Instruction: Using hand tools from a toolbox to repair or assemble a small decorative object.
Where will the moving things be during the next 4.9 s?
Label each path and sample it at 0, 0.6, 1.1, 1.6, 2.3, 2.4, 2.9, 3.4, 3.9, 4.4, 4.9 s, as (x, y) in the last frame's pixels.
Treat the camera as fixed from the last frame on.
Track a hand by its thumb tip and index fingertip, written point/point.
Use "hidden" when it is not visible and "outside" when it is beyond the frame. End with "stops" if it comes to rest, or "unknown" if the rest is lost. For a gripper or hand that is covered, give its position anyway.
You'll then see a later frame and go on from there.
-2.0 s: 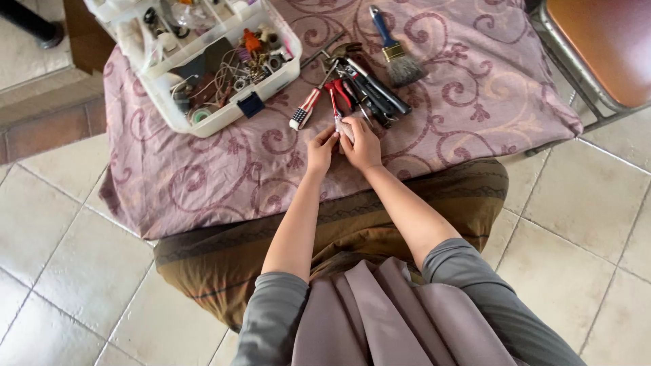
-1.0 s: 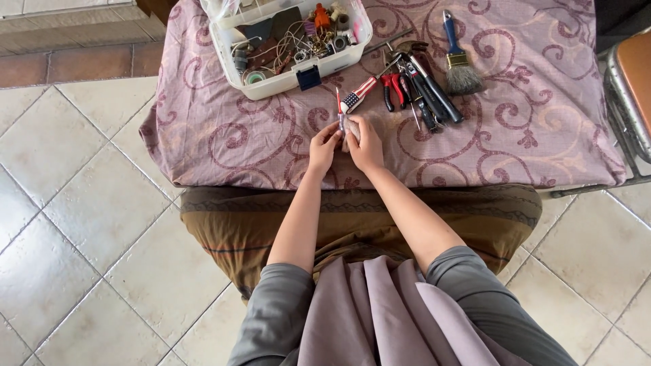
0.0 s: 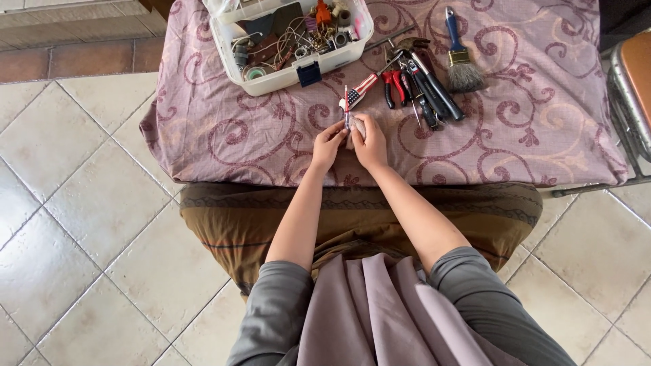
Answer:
small tester screwdriver with red shaft and clear handle: (347, 115) (360, 116) (359, 117) (356, 119) (369, 120) (372, 116) (372, 116) (360, 110) (357, 114) stops
small wad of pale wiping cloth: (357, 127) (372, 126) (372, 127) (367, 119) (381, 130) (386, 133) (386, 125) (372, 108) (368, 123) stops
left hand: (345, 129)/(346, 119) (359, 131)/(359, 121) (359, 131)/(358, 121) (353, 131)/(358, 121) (365, 136)/(368, 129) (369, 129)/(371, 123) (369, 131)/(373, 123) (355, 128)/(360, 122) (355, 126)/(357, 119) (359, 129)/(363, 124) (355, 124)/(359, 119)
right hand: (353, 126)/(357, 117) (367, 126)/(371, 116) (367, 126)/(372, 116) (364, 114)/(369, 105) (378, 126)/(384, 117) (382, 129)/(387, 120) (383, 123)/(389, 113) (369, 105)/(374, 97) (363, 122)/(368, 112) (369, 118)/(374, 108) (367, 120)/(370, 114)

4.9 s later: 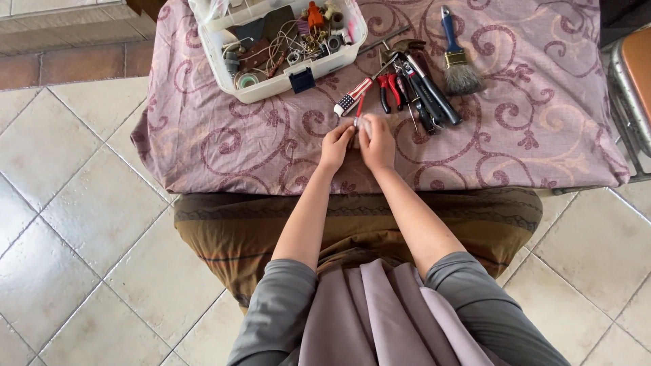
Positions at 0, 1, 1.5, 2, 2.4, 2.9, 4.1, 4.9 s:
small tester screwdriver with red shaft and clear handle: (357, 119) (348, 125) (343, 129) (344, 129) (344, 130) (347, 132) (366, 132) (349, 118)
left hand: (351, 128)/(355, 122) (335, 143)/(339, 124) (332, 146)/(338, 124) (341, 137)/(339, 126) (336, 140)/(336, 126) (344, 137)/(342, 129) (362, 142)/(362, 134) (350, 131)/(348, 114)
right hand: (362, 124)/(365, 118) (353, 132)/(354, 120) (357, 129)/(362, 113) (362, 127)/(366, 114) (364, 127)/(368, 114) (368, 122)/(377, 113) (375, 120)/(378, 114) (358, 140)/(359, 129)

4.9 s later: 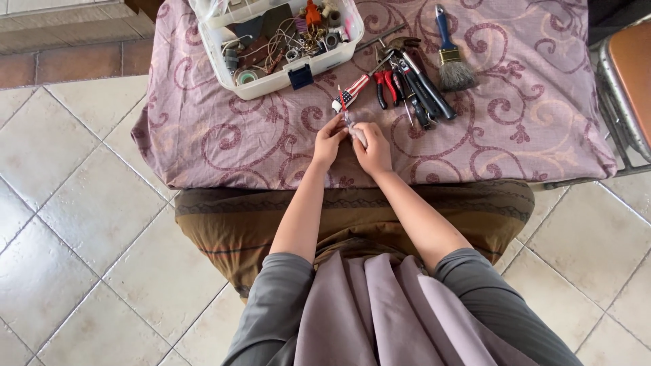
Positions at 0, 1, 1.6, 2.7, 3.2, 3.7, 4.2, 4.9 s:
small tester screwdriver with red shaft and clear handle: (346, 115) (352, 124) (353, 125) (335, 116) (349, 123) (350, 124) (353, 127) (347, 123)
small wad of pale wiping cloth: (358, 134) (361, 128) (359, 129) (345, 137) (355, 128) (358, 128) (362, 128) (354, 131)
left hand: (347, 128)/(344, 112) (348, 135)/(351, 124) (347, 136)/(350, 128) (335, 125)/(335, 115) (345, 131)/(348, 125) (347, 133)/(350, 126) (350, 137)/(352, 130) (344, 133)/(347, 125)

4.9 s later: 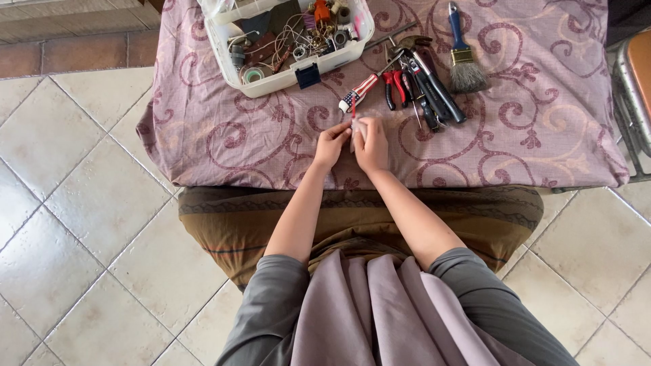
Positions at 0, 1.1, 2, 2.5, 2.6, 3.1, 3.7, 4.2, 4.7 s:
small wad of pale wiping cloth: (360, 129) (366, 126) (377, 122) (356, 131) (362, 126) (355, 129) (384, 116) (370, 119) (357, 125)
left hand: (350, 129)/(352, 122) (354, 132)/(357, 124) (355, 133)/(359, 127) (347, 124)/(350, 116) (350, 126)/(354, 121) (346, 125)/(351, 117) (351, 127)/(351, 119) (338, 135)/(336, 113) (343, 131)/(341, 118)
right hand: (356, 128)/(362, 120) (364, 123)/(369, 113) (379, 118)/(386, 108) (352, 131)/(354, 124) (358, 123)/(363, 114) (351, 129)/(355, 123) (381, 112)/(385, 104) (364, 118)/(370, 106) (355, 127)/(354, 112)

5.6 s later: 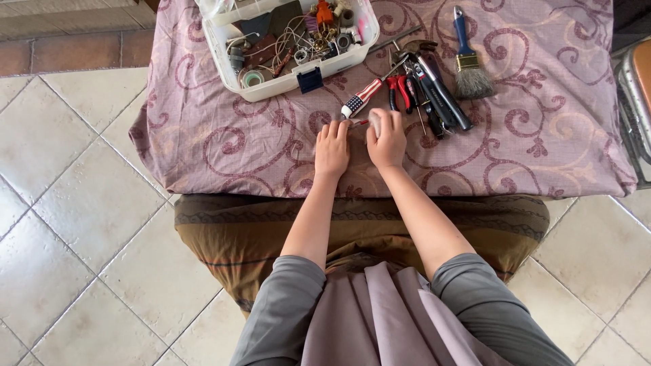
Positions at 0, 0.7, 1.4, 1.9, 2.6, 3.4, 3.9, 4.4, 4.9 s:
small tester screwdriver with red shaft and clear handle: (351, 124) (353, 125) (351, 124) (350, 125) (351, 126) (356, 126) (359, 115) (358, 115) (369, 121)
small wad of pale wiping cloth: (374, 122) (367, 125) (376, 119) (364, 127) (365, 126) (386, 114) (369, 135) (365, 134) (378, 129)
left hand: (343, 139)/(346, 119) (351, 132)/(346, 120) (344, 134)/(343, 120) (342, 138)/(342, 119) (347, 131)/(343, 121) (350, 135)/(347, 129) (354, 124)/(356, 118) (354, 127)/(355, 117) (361, 137)/(364, 126)
right hand: (372, 124)/(375, 109) (366, 128)/(367, 115) (373, 120)/(376, 106) (360, 128)/(361, 116) (363, 128)/(363, 115) (382, 113)/(391, 102) (364, 134)/(369, 126) (363, 134)/(364, 126) (374, 128)/(379, 117)

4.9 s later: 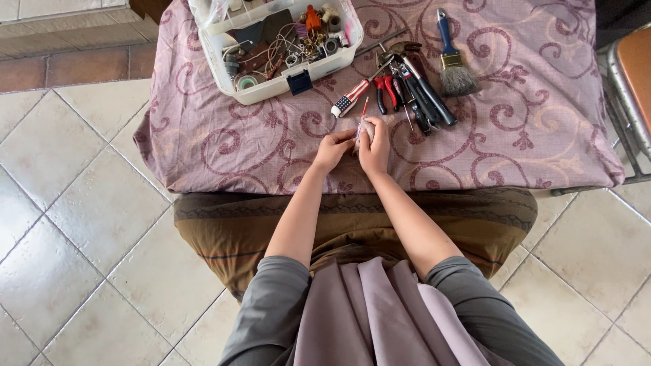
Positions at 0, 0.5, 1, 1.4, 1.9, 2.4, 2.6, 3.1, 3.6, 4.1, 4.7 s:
small tester screwdriver with red shaft and clear handle: (361, 124) (355, 117) (356, 111) (358, 113) (352, 106) (351, 111) (358, 115) (352, 108) (355, 112) (364, 118) (364, 121)
left hand: (354, 139)/(357, 129) (353, 128)/(353, 119) (352, 124)/(351, 112) (357, 126)/(356, 113) (351, 121)/(352, 110) (351, 123)/(350, 111) (356, 126)/(355, 116) (349, 121)/(351, 110) (354, 124)/(355, 114) (356, 134)/(362, 122) (358, 132)/(363, 122)

